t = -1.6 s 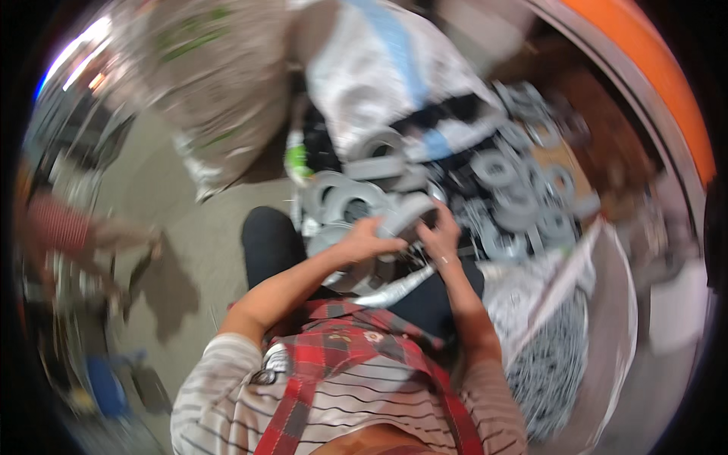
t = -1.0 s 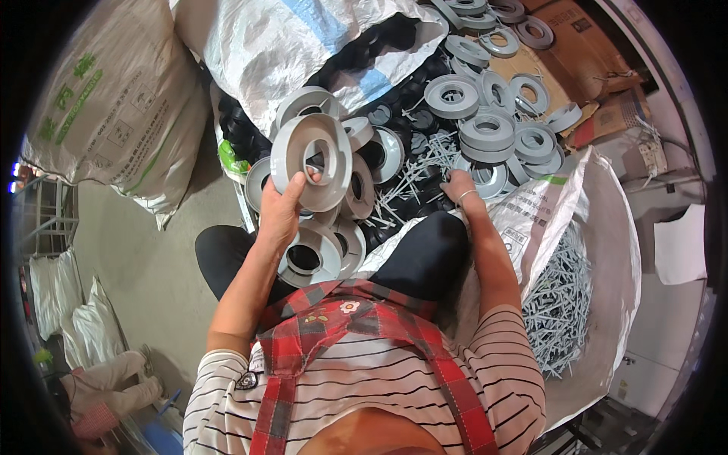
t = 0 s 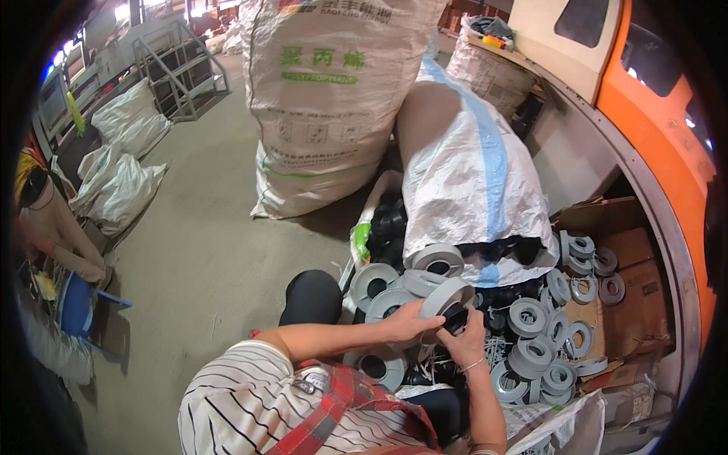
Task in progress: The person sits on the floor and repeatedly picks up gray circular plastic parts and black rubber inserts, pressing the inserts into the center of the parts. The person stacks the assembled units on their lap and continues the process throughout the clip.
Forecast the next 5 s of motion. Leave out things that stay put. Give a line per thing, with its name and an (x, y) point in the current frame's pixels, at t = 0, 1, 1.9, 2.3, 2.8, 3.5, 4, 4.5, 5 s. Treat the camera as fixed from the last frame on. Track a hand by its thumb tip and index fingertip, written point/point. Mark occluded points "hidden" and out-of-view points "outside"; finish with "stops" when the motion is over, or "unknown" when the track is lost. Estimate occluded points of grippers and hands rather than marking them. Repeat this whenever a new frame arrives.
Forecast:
gray plastic ring: (446, 304) (455, 330) hidden hidden hidden hidden hidden hidden hidden
gray plastic ring: hidden hidden (447, 315) (448, 315) (446, 313) (444, 311) (400, 323) stops
black rubber insert: hidden hidden hidden (503, 312) (456, 319) (460, 324) (404, 330) stops
left hand: (442, 320)/(442, 309) (430, 366)/(455, 331) (442, 310)/(443, 313) (446, 309)/(443, 312) (444, 313)/(443, 313) (444, 348)/(449, 311) (403, 366)/(426, 335) (444, 377)/(447, 375) (435, 374)/(435, 372)
right hand: (440, 332)/(465, 308) (475, 333)/(463, 333) (483, 308)/(486, 312) (496, 316)/(503, 313) (442, 334)/(467, 302) (442, 339)/(473, 299) (541, 279)/(534, 281) (610, 184)/(597, 180) (608, 194)/(597, 194)

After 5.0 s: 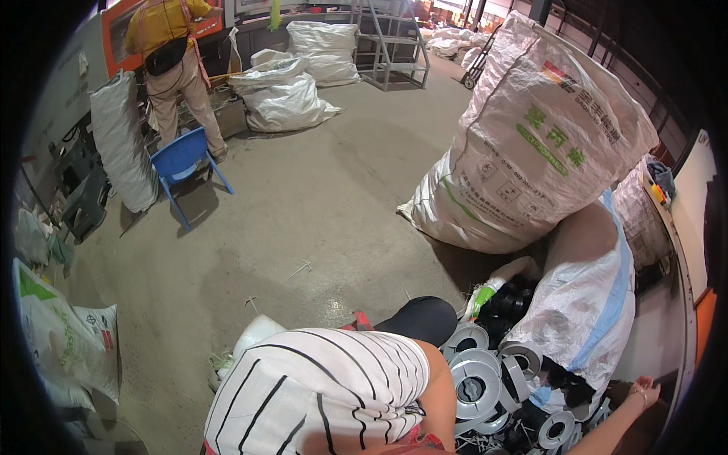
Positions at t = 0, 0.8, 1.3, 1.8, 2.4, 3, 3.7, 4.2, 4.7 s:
gray plastic ring: hidden hidden hidden hidden outside (501, 423) (509, 383) (511, 385) (517, 389)
black rubber insert: hidden hidden hidden hidden hidden hidden hidden (517, 396) (501, 411)
left hand: (477, 439)/(474, 437) (480, 434)/(474, 432) (478, 436)/(473, 432) (492, 436)/(486, 431) (485, 389)/(479, 393) (490, 406)/(484, 403) (515, 382)/(524, 371) (514, 389)/(513, 390) (511, 409)/(494, 396)
right hand: (659, 382)/(653, 377) (623, 308)/(613, 309) (617, 321)/(606, 322) (617, 379)/(611, 383) (476, 454)/(495, 454) (482, 428)/(502, 417) (486, 403)/(503, 388) (509, 403)/(517, 397) (487, 427)/(521, 402)

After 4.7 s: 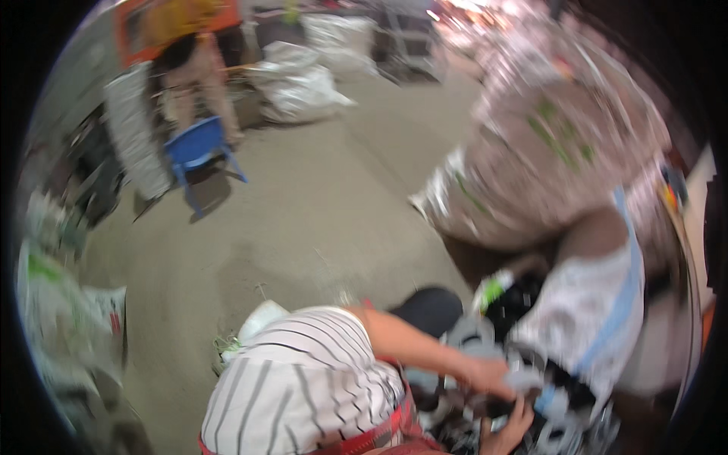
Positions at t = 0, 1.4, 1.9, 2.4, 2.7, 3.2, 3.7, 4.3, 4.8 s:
gray plastic ring: (518, 382) (477, 354) (477, 354) (477, 354) (477, 354) (477, 354) (477, 354) hidden hidden
black rubber insert: (500, 405) (478, 358) (478, 358) (478, 358) (478, 358) (478, 358) (478, 358) hidden hidden
gray plastic ring: hidden outside (510, 424) (513, 390) (515, 396) (506, 397) (514, 390) (500, 392) (503, 392)
black rubber insert: hidden hidden hidden hidden (517, 429) (506, 408) (512, 402) (499, 393) (501, 392)
gray plastic ring: (560, 424) (560, 424) (560, 424) (560, 424) (560, 424) (560, 424) (560, 424) (552, 425) (518, 437)
left hand: (510, 402)/(493, 388) (442, 414)/(468, 407) (505, 409)/(498, 412) (511, 384)/(506, 385) (516, 393)/(511, 396) (509, 389)/(503, 394) (489, 409)/(499, 398) (470, 401)/(493, 393) (478, 428)/(499, 426)
right hand: (485, 421)/(520, 395) outside (532, 432)/(530, 435) (499, 430)/(504, 430) (512, 425)/(511, 428) (489, 413)/(523, 398) (507, 402)/(522, 394) (545, 431)/(537, 449) (518, 445)/outside

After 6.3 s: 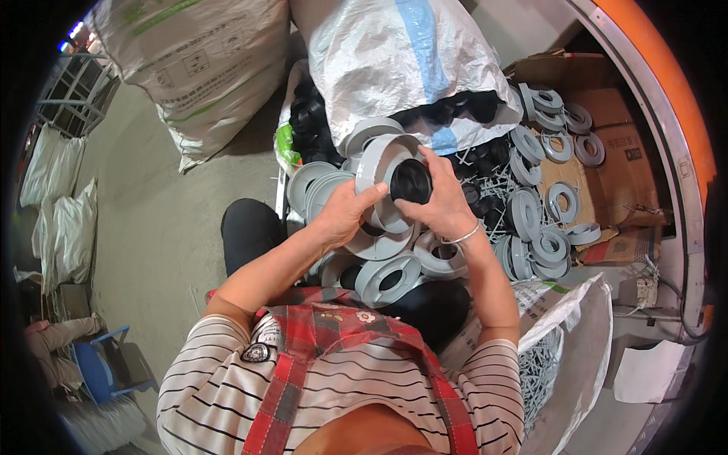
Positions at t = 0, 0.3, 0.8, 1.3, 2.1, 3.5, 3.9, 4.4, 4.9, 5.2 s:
gray plastic ring: (389, 182) (373, 206) (360, 204) (362, 212) (364, 230) (342, 227) stops
black rubber insert: (411, 183) (393, 209) (387, 207) (386, 219) (380, 239) (342, 227) stops
gray plastic ring: hidden hidden hidden hidden hidden (434, 205) (403, 220) (420, 221) (386, 142) (343, 129)
gray plastic ring: (562, 202) (562, 202) (562, 202) (562, 202) (562, 202) (562, 202) (562, 202) (547, 153) (470, 136) (416, 133)
left hand: (381, 184)/(390, 182) (360, 203)/(372, 204) (363, 252)/(367, 222) (359, 264)/(347, 202) (363, 274)/(365, 232) (414, 251)/(433, 212) (375, 264)/(405, 230) (389, 265)/(422, 235) (409, 178)/(394, 157) (370, 153)/(372, 130)
right hand: (402, 204)/(422, 152) (395, 233)/(390, 187) (373, 237)/(401, 175) (379, 217)/(381, 207) (377, 229)/(388, 206) (509, 171)/(509, 177) (543, 198)/(545, 200) (528, 172)/(529, 174) (454, 197)/(454, 184) (426, 206)/(430, 192)

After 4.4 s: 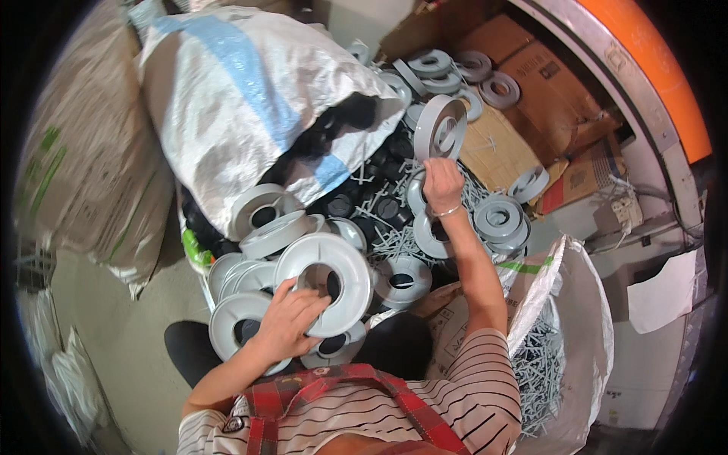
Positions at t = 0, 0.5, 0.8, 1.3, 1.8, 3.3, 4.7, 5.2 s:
gray plastic ring: (323, 284) (248, 227) (209, 231) (267, 273) (270, 274) (271, 256) (269, 226) (294, 263)
black rubber insert: hidden hidden hidden hidden hidden hidden (371, 193) (296, 289)
gray plastic ring: (440, 131) (293, 203) (207, 266) (198, 270) (210, 262) (276, 217) (403, 253) (403, 253)
left hand: (316, 338)/(328, 302) (262, 277)/(248, 253) (211, 275)/(212, 242) (213, 274)/(232, 251) (217, 266)/(242, 255) (239, 214)/(263, 225) (254, 253)/(265, 244) (262, 287)/(281, 278)
right hand: (429, 162)/(431, 163) (331, 258)/(318, 250) (288, 300)/(274, 294) (226, 311)/(263, 213) (220, 306)/(266, 209) (272, 266)/(316, 197) (381, 185)/(385, 178) (304, 309)/(290, 259)

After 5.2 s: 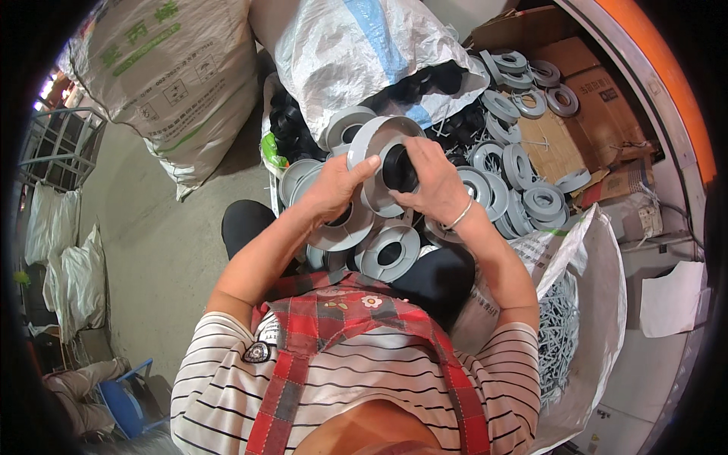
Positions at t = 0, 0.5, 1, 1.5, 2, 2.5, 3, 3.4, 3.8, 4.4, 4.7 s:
gray plastic ring: (384, 165) (390, 186) (387, 215) (391, 205) (392, 183) (410, 205) (282, 227) stops
black rubber insert: (399, 167) (401, 193) (408, 209) (408, 217) (412, 199) hidden hidden hidden hidden hidden hidden
gray plastic ring: (471, 190) (471, 190) (471, 190) (471, 190) (471, 190) (471, 190) (465, 171) (389, 144) (380, 150) (388, 174) (390, 194)
black rubber insert: hidden hidden hidden hidden hidden hidden hidden hidden hidden (408, 177) (411, 197)
left hand: (373, 155)/(382, 162) (376, 165)/(390, 168) (380, 174)/(393, 187) (387, 189)/(392, 194) (395, 213)/(397, 194) (404, 250)/(412, 201) (402, 230)/(403, 207) (376, 150)/(385, 146) (375, 155)/(380, 156) (371, 167)/(384, 177) (385, 199)/(393, 198)
right hand: (395, 190)/(406, 138) (408, 214)/(404, 170) (400, 235)/(410, 185) (410, 235)/(416, 194) (416, 210)/(418, 207) (435, 203)/(417, 217) (485, 190)/(481, 192) (457, 128)/(459, 132) (463, 174)/(463, 174) (408, 199)/(409, 146) (414, 216)/(411, 173)

